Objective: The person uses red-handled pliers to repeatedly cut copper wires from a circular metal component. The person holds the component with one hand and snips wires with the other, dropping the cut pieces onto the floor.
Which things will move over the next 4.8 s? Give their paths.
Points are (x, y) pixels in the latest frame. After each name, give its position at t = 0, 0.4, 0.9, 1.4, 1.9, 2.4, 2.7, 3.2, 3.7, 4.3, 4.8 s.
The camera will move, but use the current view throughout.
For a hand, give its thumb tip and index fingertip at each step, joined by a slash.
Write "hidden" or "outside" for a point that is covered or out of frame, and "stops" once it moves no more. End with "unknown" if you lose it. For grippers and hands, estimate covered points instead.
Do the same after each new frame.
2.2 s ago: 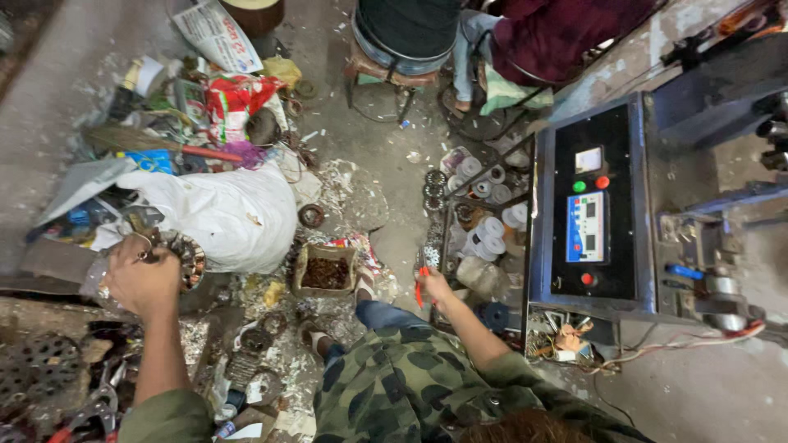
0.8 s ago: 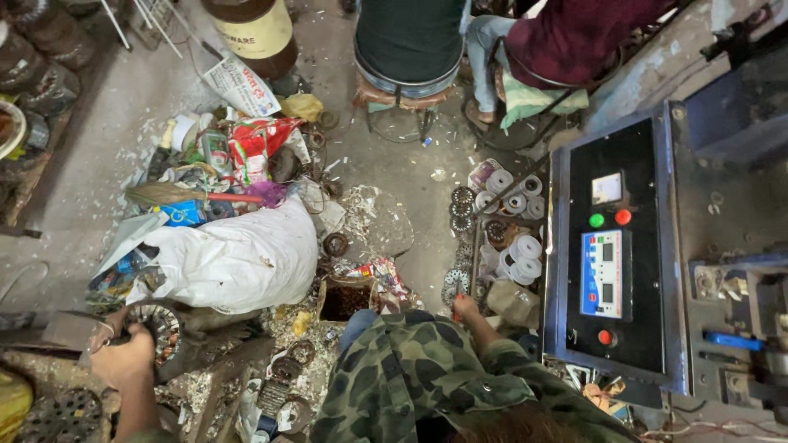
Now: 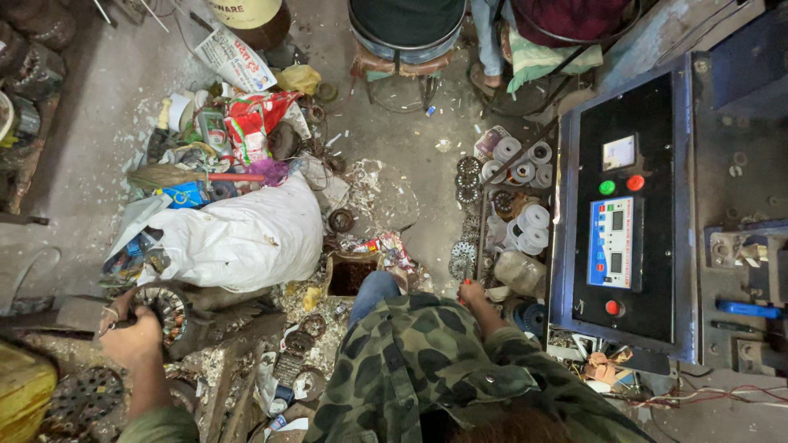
red-handled long-nose pliers: (467, 282) (463, 281) (456, 276) (454, 279) (443, 285) (457, 284) (450, 281) (446, 284) (445, 272) (447, 277) (448, 283)
left hand: (140, 313)/(134, 293) (144, 308)/(137, 293) (139, 306)/(129, 292) (136, 304)/(126, 286) (133, 315)/(126, 298) (133, 302)/(108, 301) (142, 306)/(121, 310) (139, 312)/(133, 296) (155, 317)/(146, 301) (137, 315)/(133, 296) (143, 319)/(140, 299)
right hand: (453, 280)/(451, 277) (450, 279)/(451, 281) (441, 269)/(441, 267) (440, 274)/(448, 273) (426, 281)/(428, 279) (439, 280)/(444, 278) (435, 281)/(444, 272) stops

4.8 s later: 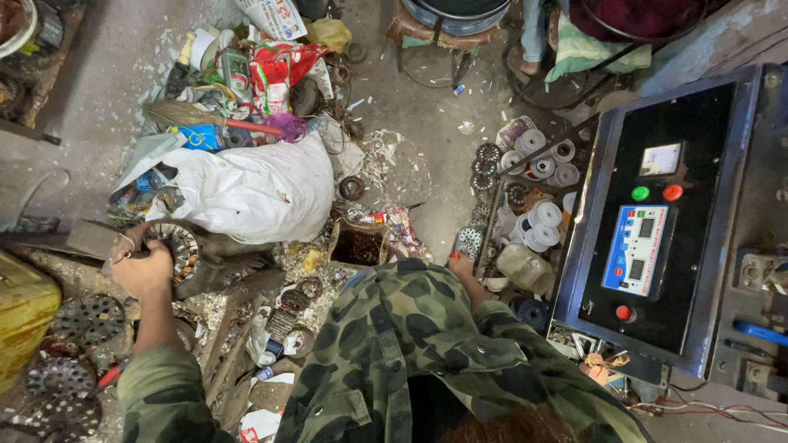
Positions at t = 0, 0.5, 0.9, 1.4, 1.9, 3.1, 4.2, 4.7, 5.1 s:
red-handled long-nose pliers: (456, 255) (454, 252) (451, 254) (447, 255) (439, 252) (298, 261) (271, 270) (280, 269) (283, 265)
round metal stator with copper windings: (169, 253) (169, 253) (172, 255) (177, 260) (183, 256) (191, 260) (198, 279) stops
left hand: (148, 246)/(147, 225) (150, 246)/(145, 222) (154, 247)/(150, 224) (159, 251)/(158, 228) (166, 247)/(153, 238) (180, 244)/(170, 252) (176, 270)/(174, 270) (181, 271)/(178, 269) (182, 273)/(176, 255)
right hand: (440, 248)/(449, 244) (442, 248)/(446, 245) (438, 251)/(440, 250) (434, 249)/(435, 247) (426, 248)/(429, 245) (302, 268)/(297, 267) (274, 271)/(271, 284) (285, 267)/(283, 280) (291, 262)/(293, 273)

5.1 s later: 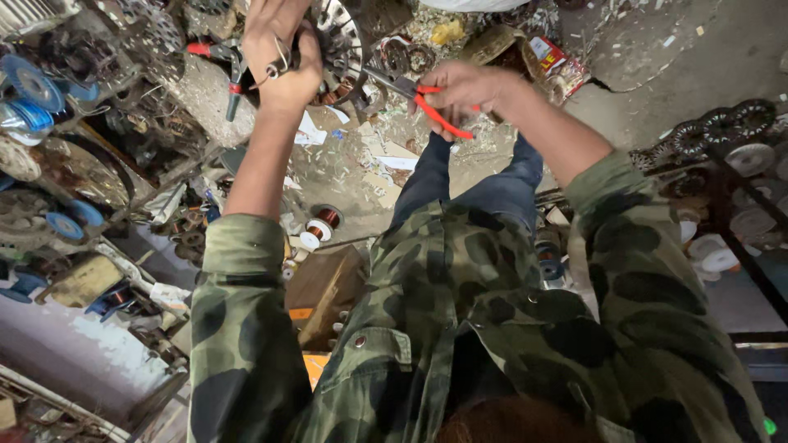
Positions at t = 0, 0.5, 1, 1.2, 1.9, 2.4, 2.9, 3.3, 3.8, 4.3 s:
red-handled long-nose pliers: (417, 94) (421, 110) (419, 92) (424, 91) (516, 188) (568, 243) (559, 210) (581, 221) (556, 224) (504, 300)
round metal stator with copper windings: (324, 52) (349, 50) (346, 41) (345, 46) (358, 39) (350, 45) (339, 43) (339, 38) (345, 44) (349, 47)
left hand: (307, 25)/outside (331, 33)/outside (334, 19)/outside (329, 23)/outside (354, 25)/outside (344, 22)/outside (328, 16)/outside (329, 13)/outside (346, 17)/outside (348, 26)/outside
right hand: (429, 101)/(419, 111) (424, 117)/(409, 126) (428, 94)/(407, 97) (433, 99)/(416, 99) (535, 264)/(536, 265) (565, 231)/(564, 232) (561, 197)/(557, 195) (581, 206)/(579, 205) (560, 209)/(561, 206) (504, 278)/(510, 274)

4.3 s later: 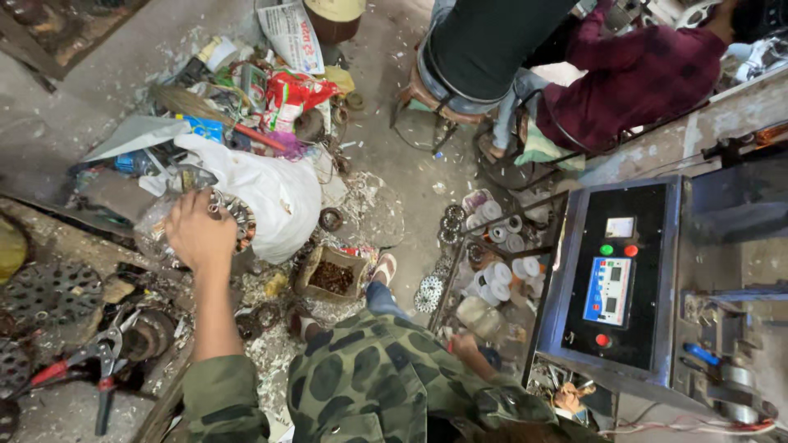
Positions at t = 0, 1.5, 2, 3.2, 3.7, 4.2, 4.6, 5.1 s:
red-handled long-nose pliers: (451, 342) (425, 284) (430, 303) (702, 239) (757, 252) (669, 269) (619, 279) (405, 263)
round metal stator with copper windings: (224, 223) (215, 216) (220, 215) (375, 219) (400, 206) (274, 227) (224, 215) (225, 208)
left hand: (218, 210)/(206, 189) (207, 203)/(197, 187) (212, 203)/(202, 186) (371, 306)/(371, 297) (426, 334)/(427, 315) (291, 211)/(284, 193) (212, 199)/(201, 182) (219, 195)/(208, 178)
right hand: (435, 325)/(436, 321) (416, 275)/(416, 278) (422, 293)/(422, 295) (571, 385)/(642, 168) (618, 410)/(707, 100) unknown

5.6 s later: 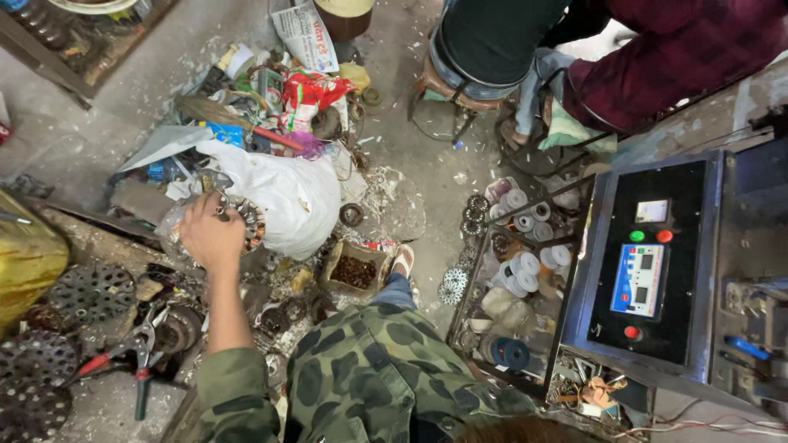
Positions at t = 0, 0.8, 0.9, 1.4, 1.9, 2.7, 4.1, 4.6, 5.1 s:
red-handled long-nose pliers: (428, 283) (446, 301) (453, 303) (438, 272) (432, 297) (441, 307) (438, 260) (376, 251) (332, 250)
round metal stator with copper windings: (236, 223) (237, 233) (235, 232) (234, 231) (240, 234) (245, 233) (222, 245) (235, 252) (247, 258)
left hand: (227, 213)/(216, 196) (226, 220)/(216, 204) (224, 220)/(215, 203) (223, 220)/(212, 203) (234, 221)/(223, 205) (235, 223)/(228, 202) (216, 236)/(199, 220) unknown
right hand: (421, 315)/(424, 319) (429, 287)/(430, 297) (435, 291)/(436, 303) (422, 264)/(426, 266) (418, 285)/(420, 287) (433, 302)/(433, 301) (429, 254)/(430, 266) (373, 255)/(371, 253) (336, 254)/(324, 241)

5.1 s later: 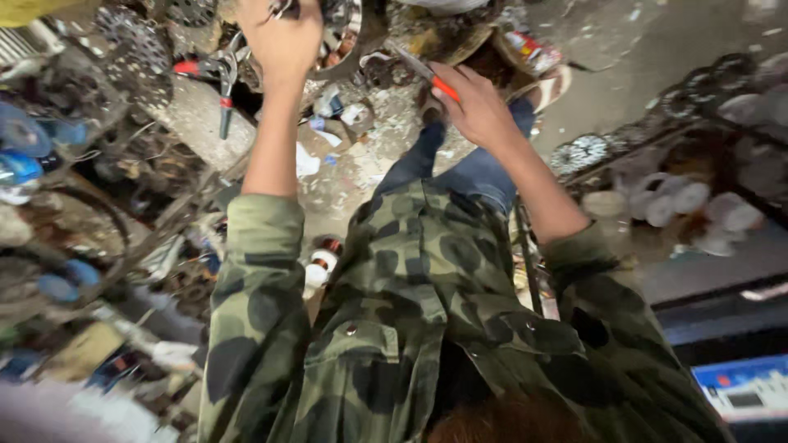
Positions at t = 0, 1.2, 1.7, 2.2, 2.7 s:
red-handled long-nose pliers: (435, 80) (420, 54) (404, 83) (411, 74) (402, 96)
round metal stator with copper windings: (323, 31) (326, 30) (330, 41) (334, 36) (343, 57)
left hand: outside/(293, 1) (299, 3)/(296, 4) (315, 31)/outside (325, 25)/(312, 14) (327, 43)/(317, 33)
right hand: (436, 89)/(431, 61) (446, 64)/(430, 40) (425, 87)/(420, 75) (395, 101)/(405, 115) (395, 91)/(394, 92)

